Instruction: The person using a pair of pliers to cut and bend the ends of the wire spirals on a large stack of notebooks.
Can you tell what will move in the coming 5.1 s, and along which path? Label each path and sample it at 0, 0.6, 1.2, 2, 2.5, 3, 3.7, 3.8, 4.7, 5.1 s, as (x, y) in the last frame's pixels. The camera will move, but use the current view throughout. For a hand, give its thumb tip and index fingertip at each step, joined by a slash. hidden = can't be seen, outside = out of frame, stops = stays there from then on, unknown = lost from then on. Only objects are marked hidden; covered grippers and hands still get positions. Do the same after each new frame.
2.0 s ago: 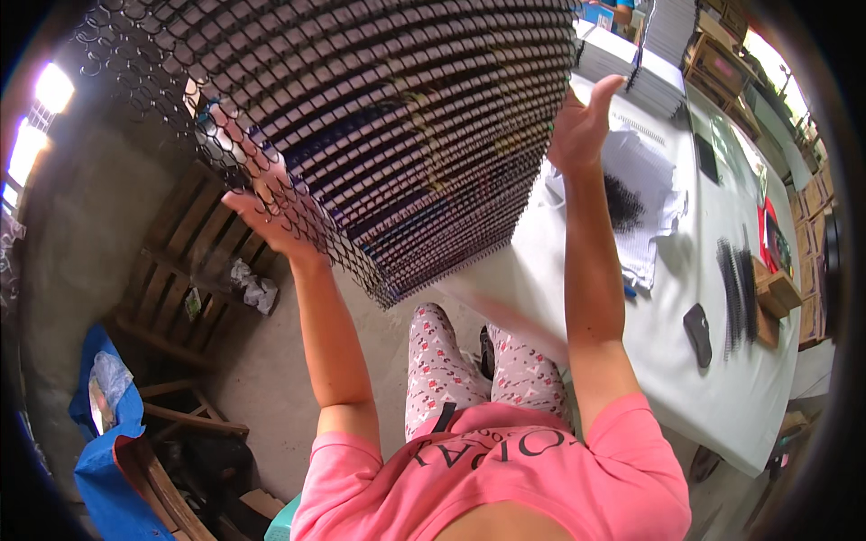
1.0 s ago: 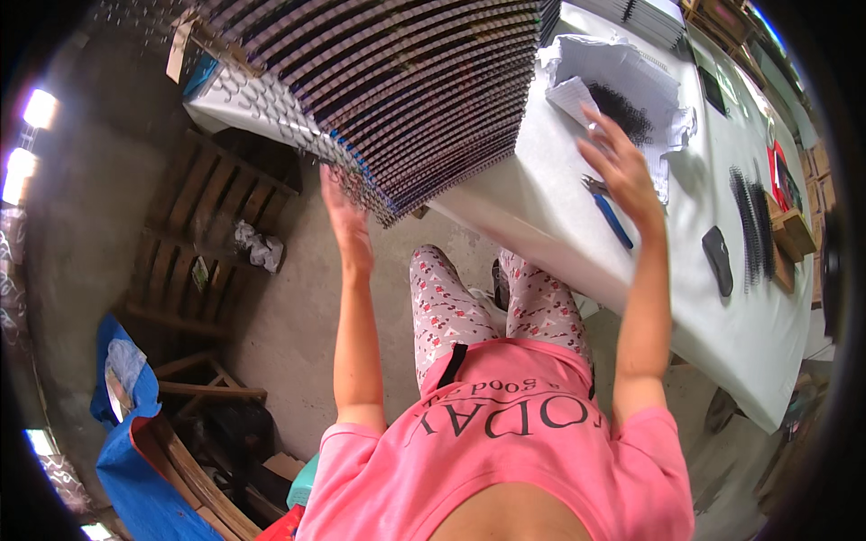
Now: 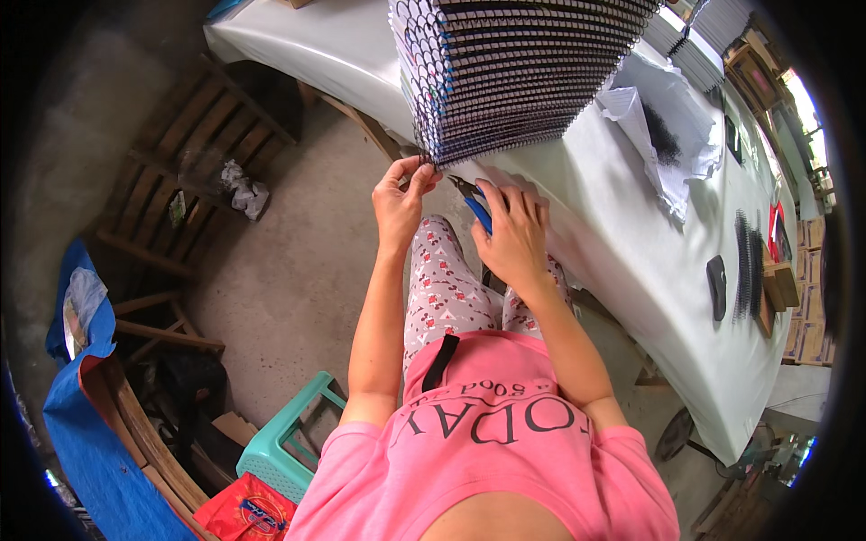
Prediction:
blue-handled pliers: (474, 200) (465, 193) (466, 191) (472, 184) (470, 185) (478, 182) (484, 180) (482, 178) (476, 177) (475, 176)
left hand: (427, 165)/(428, 162) (424, 167)/(425, 164) (425, 167)/(424, 165) (430, 173)/(426, 167) (429, 173)/(423, 168) (393, 162)/(418, 157) (418, 151)/(419, 160) stops
right hand: (479, 224)/(483, 183) (472, 210)/(475, 175) (465, 210)/(469, 176) (472, 199)/(483, 169) (469, 200)/(474, 181) (475, 200)/(484, 167) (484, 197)/(489, 169) (483, 195)/(486, 163) (476, 196)/(483, 160) (469, 190)/(475, 163)

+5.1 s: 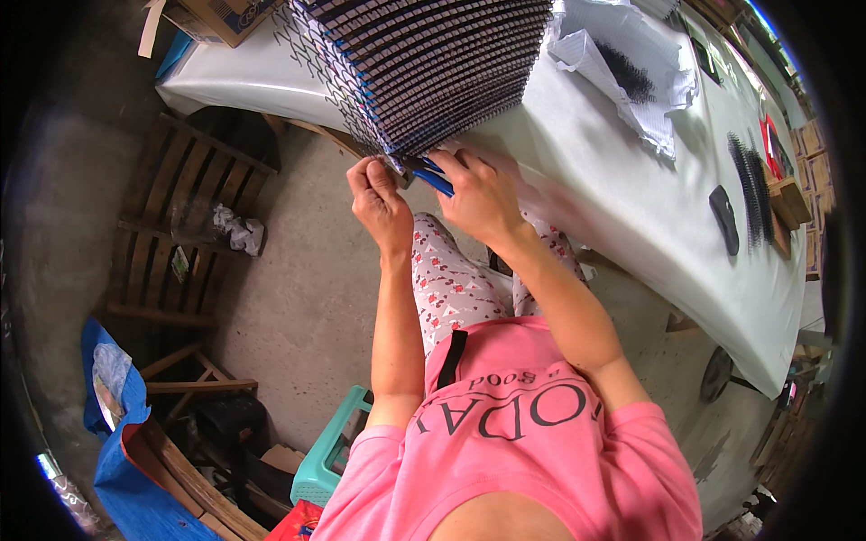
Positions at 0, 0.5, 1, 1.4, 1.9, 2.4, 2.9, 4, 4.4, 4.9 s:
blue-handled pliers: (428, 172) (428, 163) (423, 162) (421, 163) (435, 159) (429, 159) (423, 163) (429, 156) (414, 157) (423, 149)
bunch of black wire clippings: hidden (377, 185) (380, 177) (365, 173) (367, 174) (368, 179) (363, 192) (357, 172) stops
left hand: (371, 163)/(380, 163) (359, 173)/(366, 164) (344, 149)/(371, 145) (374, 146)/(377, 144) (377, 147)/(378, 149) (377, 149)/(376, 150) (362, 163)/(365, 160) (365, 145)/(367, 138) (363, 145)/(367, 136) (336, 153)/(346, 128)
right hand: (436, 183)/(434, 155) (441, 178)/(439, 138) (439, 182)/(438, 145) (439, 182)/(440, 151) (457, 179)/(450, 137) (446, 172)/(446, 138) (447, 172)/(437, 152) (446, 172)/(446, 139) (432, 167)/(430, 140) (437, 164)/(438, 123)

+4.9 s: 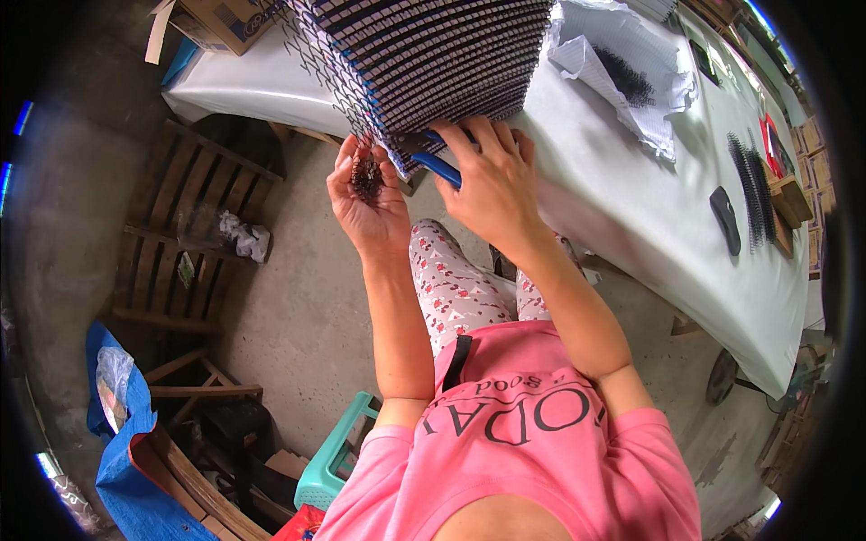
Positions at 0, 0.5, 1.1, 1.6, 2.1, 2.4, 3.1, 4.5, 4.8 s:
blue-handled pliers: (428, 154) (428, 159) (419, 152) (425, 143) (432, 142) (424, 136) (421, 128) (472, 135) (658, 217)
bunch of black wire clippings: (365, 177) (357, 173) (359, 176) (371, 167) (347, 160) (348, 161) (337, 156) (343, 195) (590, 147)
left hand: (343, 159)/(352, 135) (361, 139)/(365, 131) (361, 141)/(367, 134) (342, 139)/(354, 126) (361, 125)/(360, 118) (357, 129)/(358, 120) (347, 126)/(345, 111) (356, 156)/(360, 135) (594, 119)/(604, 119)
right hand: (441, 169)/(442, 128) (449, 177)/(447, 154) (428, 173)/(432, 146) (439, 163)/(438, 121) (448, 158)/(446, 120) (435, 158)/(432, 116) (434, 156)/(435, 108) (480, 154)/(487, 110) (650, 223)/(669, 206)

